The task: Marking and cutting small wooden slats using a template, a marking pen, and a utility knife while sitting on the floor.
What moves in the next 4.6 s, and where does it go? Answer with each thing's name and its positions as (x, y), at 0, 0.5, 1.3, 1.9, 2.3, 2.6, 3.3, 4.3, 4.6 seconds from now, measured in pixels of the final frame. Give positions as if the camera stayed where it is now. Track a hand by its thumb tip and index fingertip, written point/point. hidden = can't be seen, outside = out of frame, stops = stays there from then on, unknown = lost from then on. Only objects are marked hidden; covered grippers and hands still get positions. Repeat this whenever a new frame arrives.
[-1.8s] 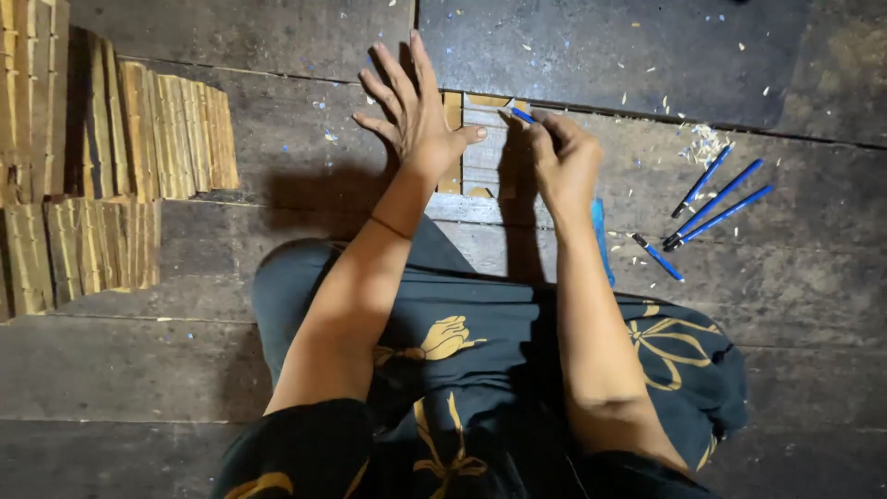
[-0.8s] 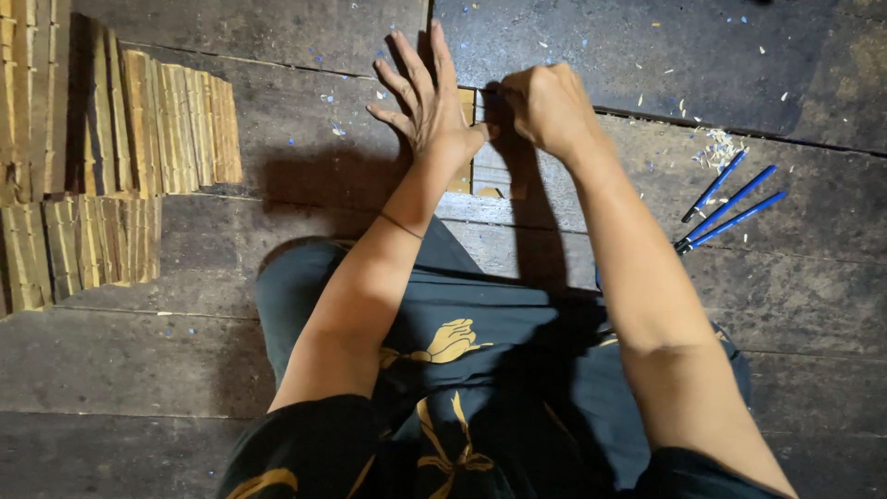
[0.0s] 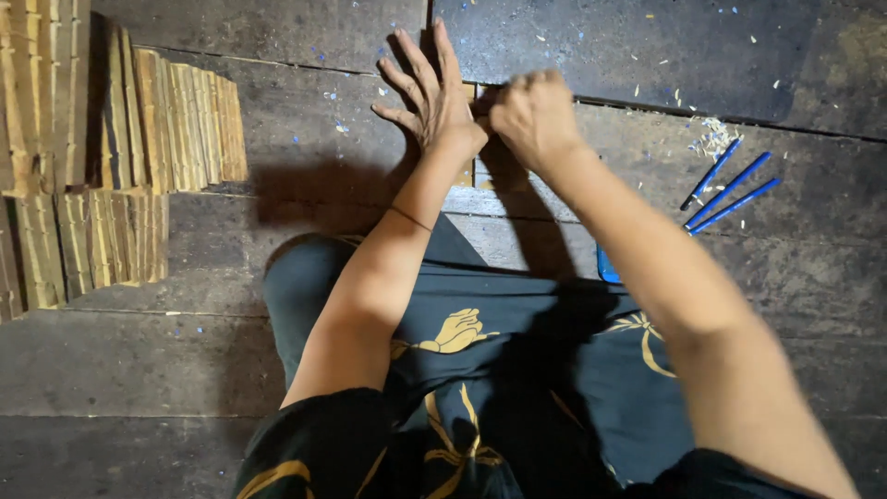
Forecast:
grey notched template: (488, 150) (488, 150) (488, 150) (488, 150) (505, 134) (581, 184) (587, 193) (577, 192) (578, 191)
blue marking pencil: hidden (496, 193) (488, 193) (517, 158) (537, 134) (614, 195) (621, 203) (613, 198) (614, 199)
wide wooden slat: (470, 136) (470, 136) (470, 136) (470, 136) (470, 136) (514, 172) (498, 189) (189, 312) (201, 293)
left hand: (463, 139)/(434, 25) (493, 122)/(431, 31) (493, 121)/(430, 36) (494, 121)/(436, 33) (480, 118)/(414, 45) (482, 140)/(459, 89) (518, 187)/(476, 101) (278, 285)/(169, 243) (279, 277)/(180, 237)
right hand: (518, 124)/(530, 126) (504, 213)/(502, 191) (507, 219)/(496, 195) (514, 225)/(513, 228) (485, 170)/(534, 136) (557, 214)/(614, 197) stops

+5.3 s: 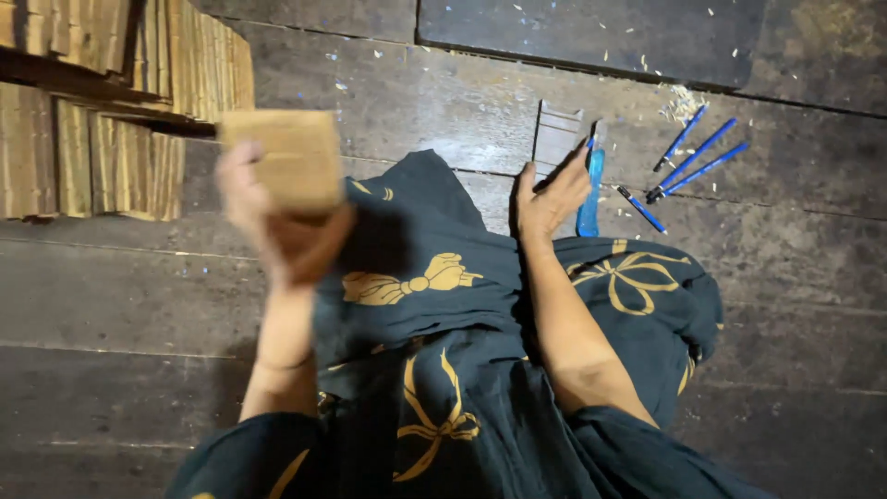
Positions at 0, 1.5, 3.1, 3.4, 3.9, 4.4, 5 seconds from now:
grey notched template: (557, 141) (564, 134) (571, 135) (567, 134) (564, 131) (492, 108) (480, 99)
blue marking pencil: (589, 144) (595, 134) (602, 132) (598, 134) (592, 135) (520, 105) (506, 106)
wide wooden slat: (283, 162) outside stops
narrow wooden slat: hidden hidden outside (491, 111) (487, 94) (482, 85) (488, 93)
left hand: (344, 197)/(253, 143) (387, 43)/outside (644, 5)/outside (490, 165)/(502, 81) (474, 148)/(483, 80) (462, 114)/(459, 47) (458, 112)/(456, 75)
right hand: (528, 162)/(587, 148) (537, 156)/(591, 140) (545, 154)/(597, 140) (537, 158)/(594, 140) (537, 158)/(590, 140) (470, 143)/(520, 113) (485, 140)/(509, 111)

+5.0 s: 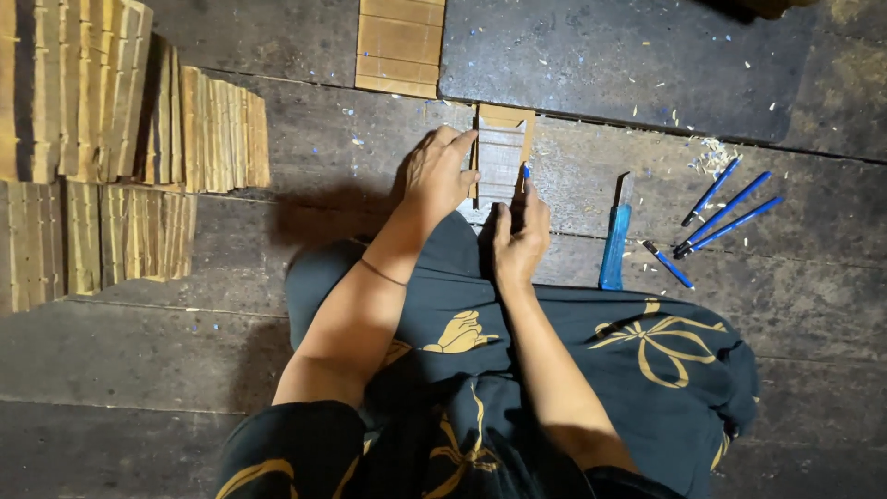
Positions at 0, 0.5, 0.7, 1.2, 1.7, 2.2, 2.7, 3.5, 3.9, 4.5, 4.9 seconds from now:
blue marking pencil: (527, 173) (529, 163) (531, 162) (550, 141) (539, 126) (545, 145) (517, 233) (481, 130) (508, 143) (548, 164) (515, 109)
left hand: (476, 175)/(475, 137) (482, 165)/(482, 126) (481, 164)/(481, 126) (501, 191)/(508, 141) (497, 191)/(508, 139) (502, 189)/(508, 139) (506, 181)/(506, 141) (505, 136)/(538, 6) (501, 135)/(536, 14) (480, 124)/(486, 124) (495, 184)/(502, 138)
right hand: (504, 205)/(530, 180) (509, 194)/(536, 169) (509, 194)/(537, 170) (549, 156)/(556, 140) (550, 140)/(543, 125) (557, 160)/(551, 146) (536, 244)/(523, 243) (477, 158)/(478, 135) (444, 188)/(465, 151) (567, 179)/(557, 168) (526, 116)/(521, 110)

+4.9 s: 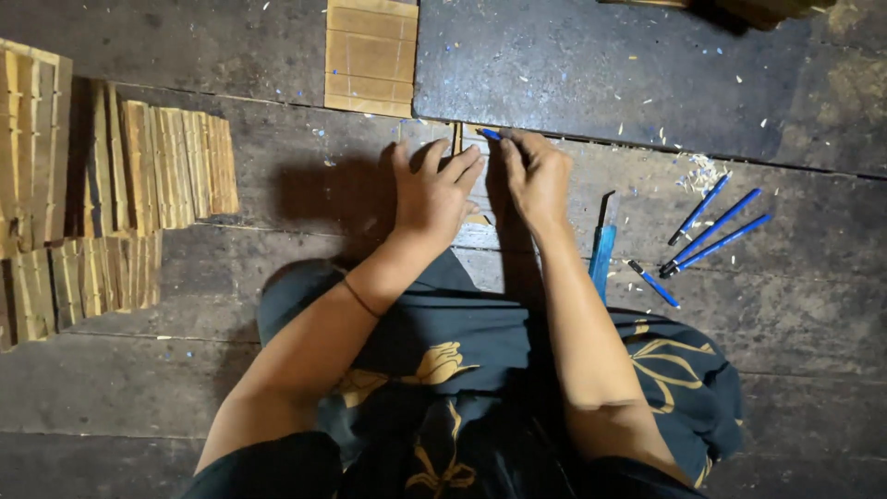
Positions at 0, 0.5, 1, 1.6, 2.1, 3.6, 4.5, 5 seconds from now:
blue marking pencil: (492, 134) (505, 140) (478, 130) hidden hidden (492, 228) (476, 226) (472, 239)
left hand: (475, 209)/(480, 162) (464, 225)/(479, 161) (465, 224)/(478, 165) (462, 220)/(474, 166) (460, 216)/(475, 162) (450, 199)/(479, 167) (454, 187)/(480, 159) (457, 188)/(483, 160)
right hand: (504, 141)/(499, 135) (519, 149)/(515, 141) (491, 142)/(488, 139) (496, 133)/(492, 136) (522, 151)/(512, 134) (501, 248)/(495, 232) (485, 245)/(480, 228) (492, 261)/(496, 258)

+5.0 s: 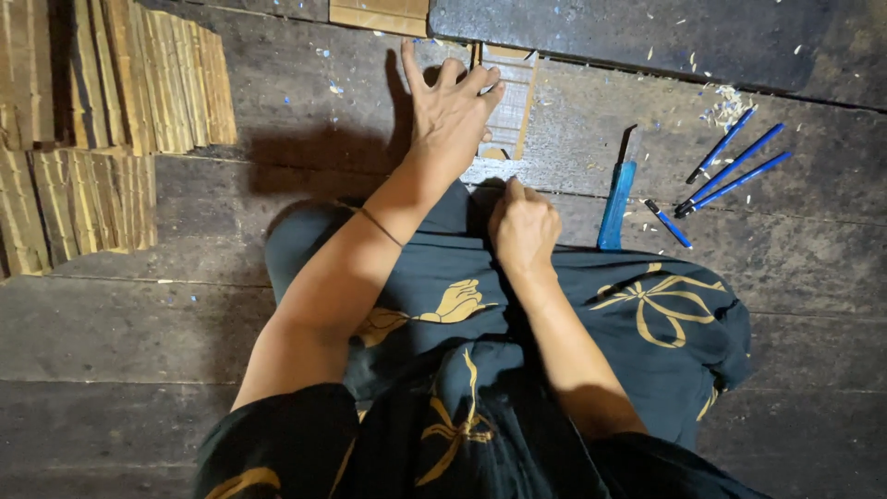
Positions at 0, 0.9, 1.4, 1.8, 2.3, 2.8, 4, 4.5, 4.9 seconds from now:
grey notched template: (506, 104) (601, 141) (599, 146) (599, 146) (599, 146) (599, 146) (542, 134) (506, 112) (505, 105)
blue marking pencil: (486, 177) (478, 201) stops
wide wooden slat: (378, 12) (378, 12) outside outside outside (442, 38) (498, 106) stops
narrow wooden slat: (507, 103) (507, 103) (525, 124) (477, 114) outside hidden (390, 15) stops
left hand: (472, 120)/(501, 89) (478, 133)/(479, 94) (443, 20)/outside outside outside (405, 28)/outside (484, 164)/(482, 82) (489, 173)/(492, 82) (486, 166)/(491, 77)
right hand: (506, 200)/(510, 197) (568, 176)/(610, 160) (489, 162)/(549, 118) (445, 162)/(499, 115) (327, 50)/(392, 1) (532, 138)/(545, 119) (514, 175)/(573, 148) (509, 160)/(527, 142) (511, 153)/(529, 135)

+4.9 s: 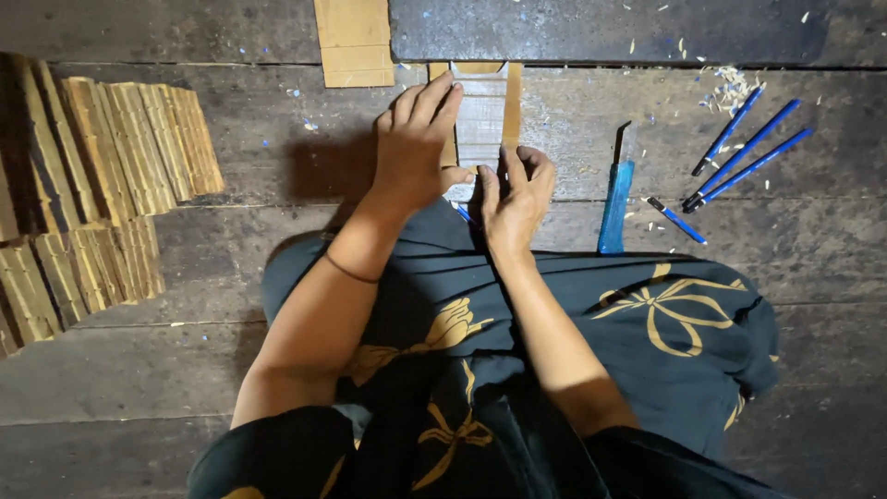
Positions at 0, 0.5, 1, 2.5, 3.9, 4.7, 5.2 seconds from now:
blue marking pencil: (463, 213) (463, 213) (463, 212) (472, 71) (513, 76) (480, 74) hidden
left hand: (467, 180)/(459, 91) (444, 137)/(449, 92) (468, 175)/(466, 105) (469, 155)/(459, 91) (466, 159)/(465, 89) (471, 152)/(460, 92) (465, 145)/(462, 98)
right hand: (489, 166)/(505, 145) (473, 229)/(491, 214) (467, 219)/(477, 214) (479, 79)/(482, 70) (523, 85)/(518, 73) (491, 85)/(487, 74) (480, 62)/(474, 63)

